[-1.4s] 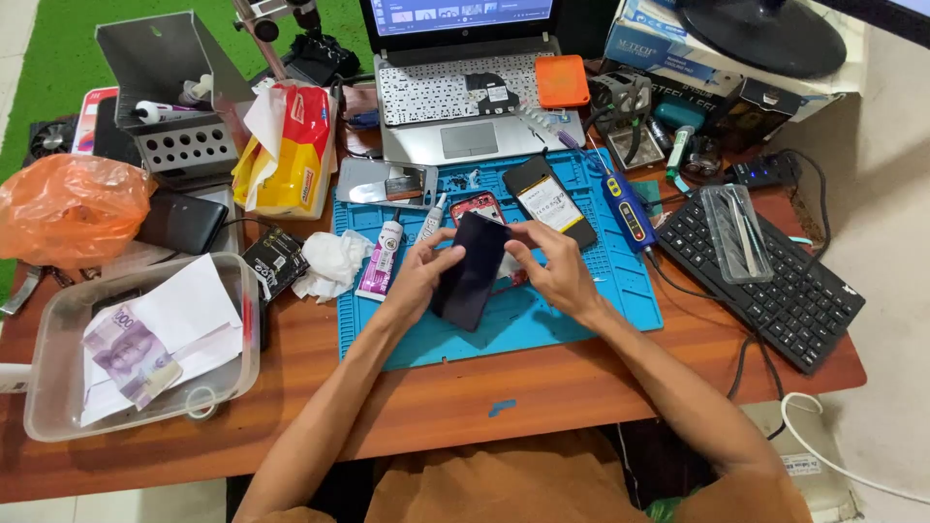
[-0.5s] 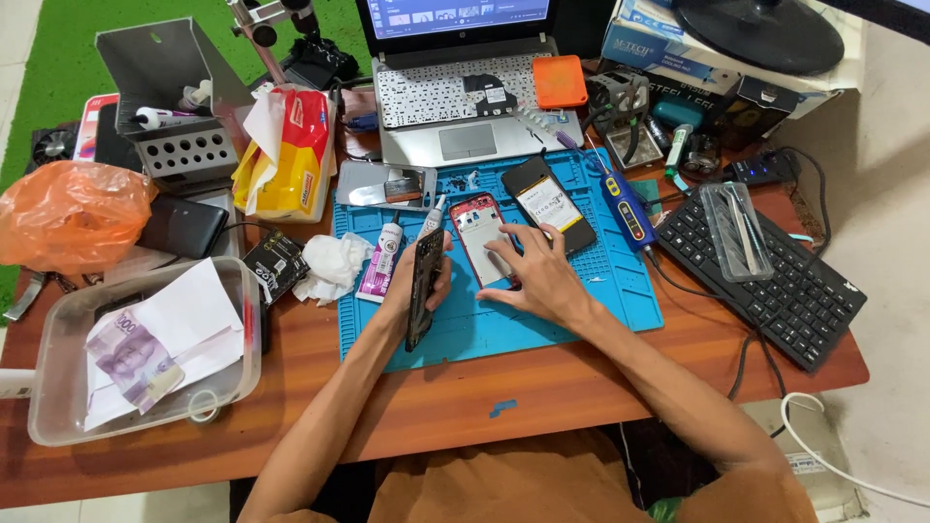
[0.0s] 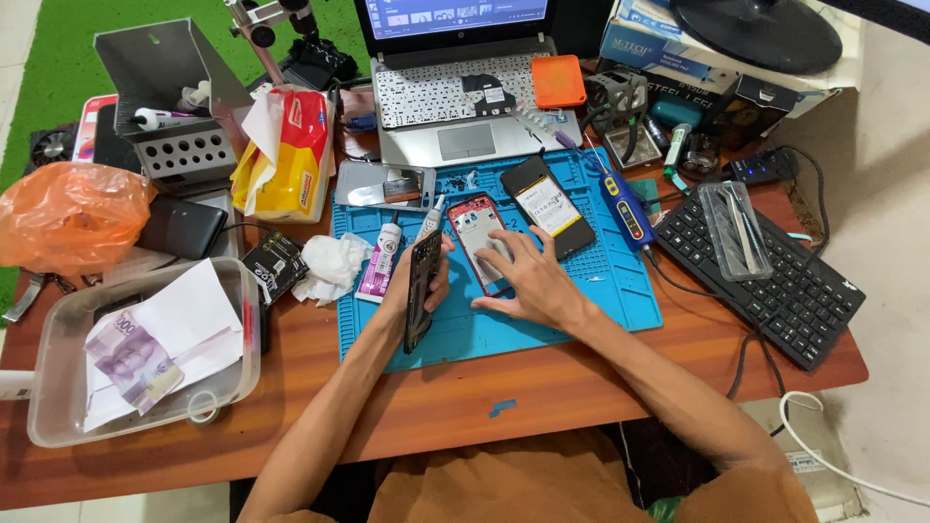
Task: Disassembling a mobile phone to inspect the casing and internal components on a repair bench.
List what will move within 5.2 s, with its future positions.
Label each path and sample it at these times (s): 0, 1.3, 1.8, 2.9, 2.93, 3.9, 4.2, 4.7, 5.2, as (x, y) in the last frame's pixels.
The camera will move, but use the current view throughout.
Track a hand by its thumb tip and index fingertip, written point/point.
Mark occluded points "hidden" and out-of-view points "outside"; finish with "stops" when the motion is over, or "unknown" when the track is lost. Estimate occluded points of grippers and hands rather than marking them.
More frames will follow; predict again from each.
black smartphone body: (421, 291) (420, 290) (420, 289) (421, 284) (421, 284) (450, 289) (441, 279) (429, 260) (438, 259)
red phone casing: (484, 244) (519, 201) (513, 217) (548, 188) stops
flat black pry tool with metal tip: (395, 189) (395, 189) (395, 189) (395, 189) (395, 189) (395, 189) (395, 189) (403, 185) (493, 184)
left hand: (438, 245)/(454, 242) (433, 250)/(456, 237) (435, 250)/(453, 241) (417, 279)/(452, 235) (419, 271)/(452, 236) (441, 228)/(452, 236) (427, 225)/(435, 230) (401, 219)/(409, 220) (429, 219)/(433, 218)
right hand: (473, 302)/(477, 256) (547, 213)/(552, 200) (539, 217)/(538, 198) (547, 207)/(552, 183) (543, 209)/(547, 185) (478, 209)/(475, 195) (438, 189)/(435, 178) (406, 197)/(412, 175) (490, 188)/(495, 178)

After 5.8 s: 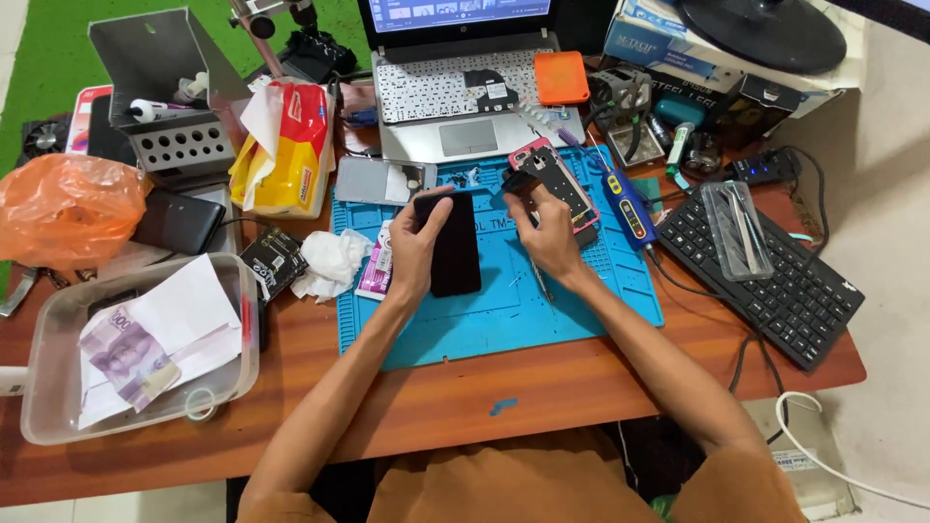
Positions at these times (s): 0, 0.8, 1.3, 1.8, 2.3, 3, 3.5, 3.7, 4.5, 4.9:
black smartphone body: (452, 244) (445, 224) (453, 232) (456, 234) (452, 230) (446, 229) (439, 225) (441, 224) (450, 239) (452, 238)
flat black pry tool with metal tip: (519, 185) (512, 175) (516, 179) (516, 179) (514, 204) (501, 220) (500, 227) (505, 224) (511, 175) (509, 181)
left hand: (453, 198)/(458, 190) (435, 170)/(450, 163) (421, 177)/(459, 171) (419, 176)/(464, 174) (421, 183)/(458, 176) (416, 179)/(454, 177) (406, 177)/(441, 172) (409, 174)/(442, 170) (412, 185)/(441, 177) (423, 182)/(457, 177)
right hand: (504, 198)/(502, 201) (470, 180)/(469, 168) (469, 183)/(469, 176) (463, 182)/(464, 177) (468, 187)/(468, 180) (466, 201)/(462, 200) (464, 221)/(464, 222) (466, 219)/(469, 222) (462, 188)/(468, 181) (454, 188)/(453, 183)

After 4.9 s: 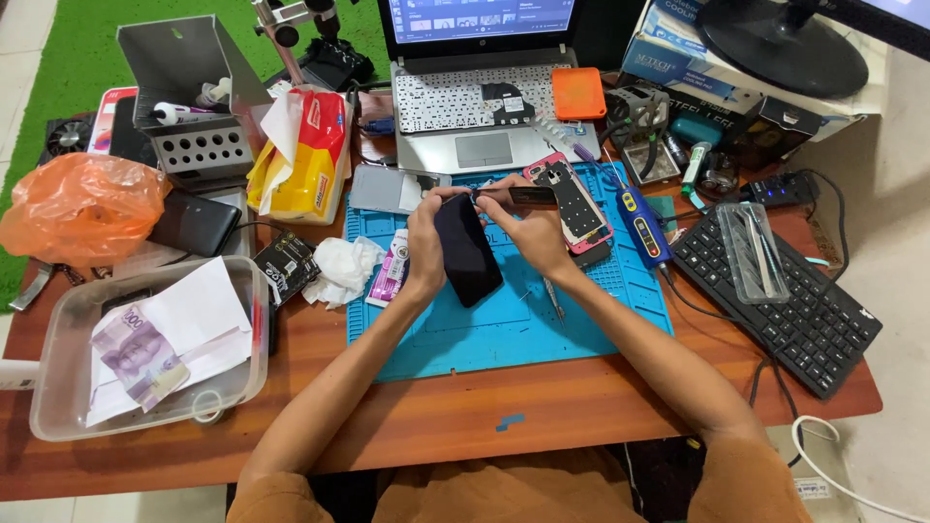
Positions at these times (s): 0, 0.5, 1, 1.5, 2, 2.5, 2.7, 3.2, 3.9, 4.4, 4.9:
flat black pry tool with metal tip: (527, 196) (529, 204) (524, 216) (521, 229) (514, 235) (540, 197) (535, 207) (539, 212) (537, 214) (535, 237) (524, 241)
left hand: (439, 194)/(473, 190) (435, 193)/(475, 190) (435, 197)/(469, 198) (433, 204)/(467, 200) (423, 199)/(454, 196) (430, 199)/(463, 196) (432, 198)/(466, 196) (435, 199)/(469, 194) (439, 201)/(473, 196) (445, 211)/(478, 203) (434, 199)/(471, 193)
right hand: (470, 201)/(470, 196) (476, 199)/(476, 194) (480, 200)/(480, 196) (479, 222)/(481, 222) (482, 235)/(484, 243) (486, 209)/(493, 209) (478, 206)/(481, 204) (481, 203)/(483, 199) (483, 204)/(485, 197) (487, 211)/(486, 207) (485, 231)/(482, 230)

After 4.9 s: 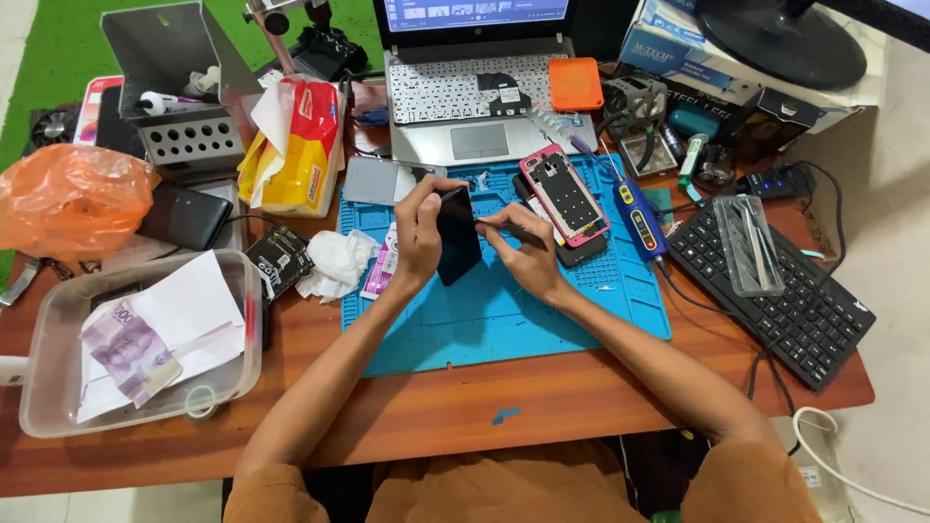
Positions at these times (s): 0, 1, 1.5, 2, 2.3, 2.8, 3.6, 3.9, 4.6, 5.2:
black smartphone body: (456, 237) (437, 257) (454, 248) (457, 256) (463, 260) (465, 267) (470, 270) (469, 278) (473, 288) (472, 287)
flat black pry tool with metal tip: (520, 234) (507, 224) (512, 207) (504, 205) (506, 204) (507, 207) (509, 203) (504, 207) stops
left hand: (429, 191)/(466, 185) (427, 190)/(450, 192) (438, 190)/(463, 189) (449, 199)/(474, 196) (458, 202)/(481, 201) (463, 210)/(486, 214) (461, 219)/(480, 221) (466, 207)/(488, 217) (464, 196)/(518, 227) (465, 189)/(519, 248)
right hand: (480, 223)/(478, 223) (462, 250)/(469, 251) (471, 218)/(479, 221) (485, 215)/(490, 214) (488, 212)/(491, 210) (492, 217)/(492, 213) (494, 211)/(492, 208) (488, 217)/(485, 217) (478, 225)/(473, 220) (488, 215)/(481, 219)

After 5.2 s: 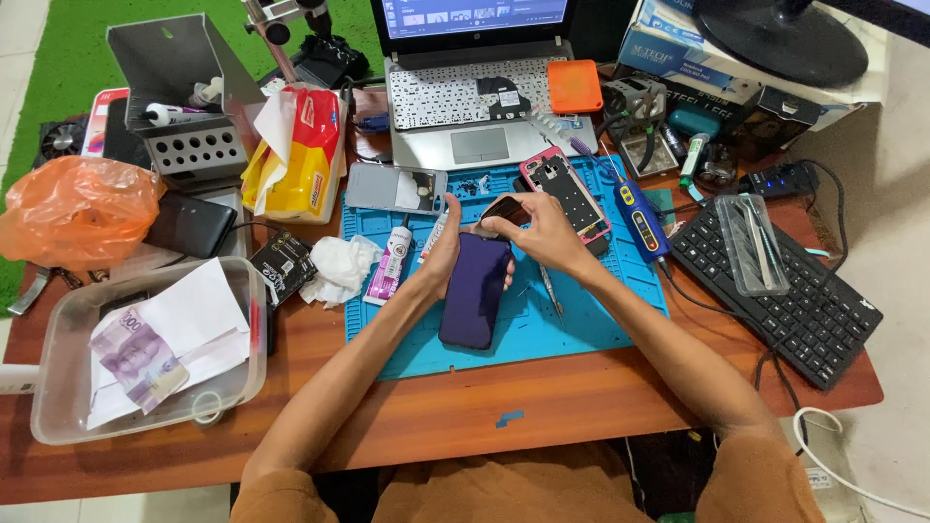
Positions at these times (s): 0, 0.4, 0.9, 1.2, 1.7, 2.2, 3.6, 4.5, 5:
black smartphone body: (474, 291) (476, 302) (474, 300) (473, 299) (475, 300) (476, 305) (414, 188) (448, 213) (451, 219)
left hand: (465, 193)/(519, 251) (473, 205)/(524, 259) (455, 204)/(518, 263) (451, 203)/(515, 263) (465, 210)/(519, 250) (469, 212)/(522, 241) (356, 170)/(421, 156) (406, 170)/(461, 172) (421, 171)/(461, 178)
right hand: (488, 219)/(481, 223) (488, 223)/(487, 232) (484, 219)/(484, 232) (480, 221)/(478, 229) (476, 227)/(473, 235) (492, 236)/(493, 238) (480, 216)/(489, 222) (481, 211)/(486, 226) (484, 226)/(481, 226)

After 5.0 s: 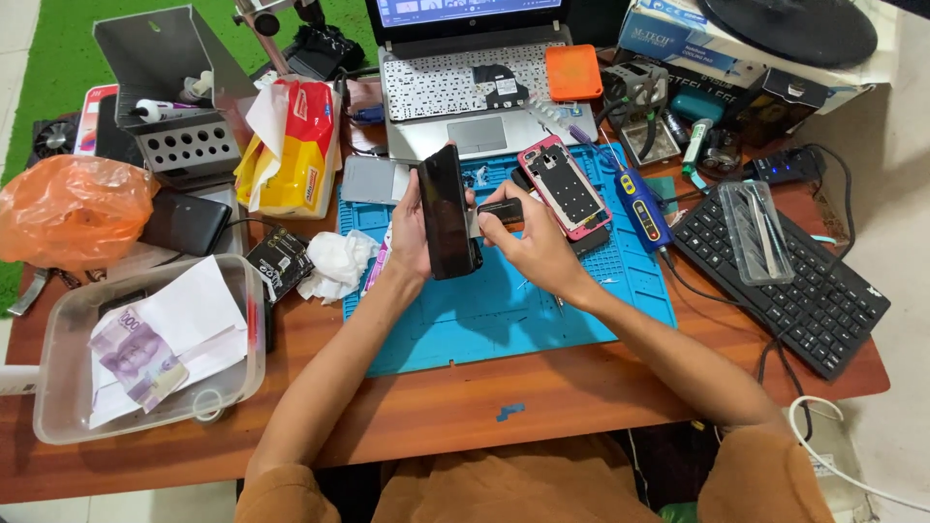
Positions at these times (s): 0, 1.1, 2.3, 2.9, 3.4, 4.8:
black smartphone body: (448, 212) (429, 189) (484, 211) (487, 215) (492, 224) (493, 226)
flat black pry tool with metal tip: (497, 214) (491, 180) hidden hidden hidden hidden
left hand: (415, 163)/(456, 170) (364, 159)/(430, 137) (478, 205)/(489, 173) (477, 210)/(495, 188) (486, 212)/(509, 195) (486, 212)/(519, 203)
right hand: (480, 219)/(477, 219) (463, 227)/(474, 220) (493, 190)/(499, 183) (493, 195)/(498, 193) (502, 203)/(511, 199) (516, 186)/(522, 178)

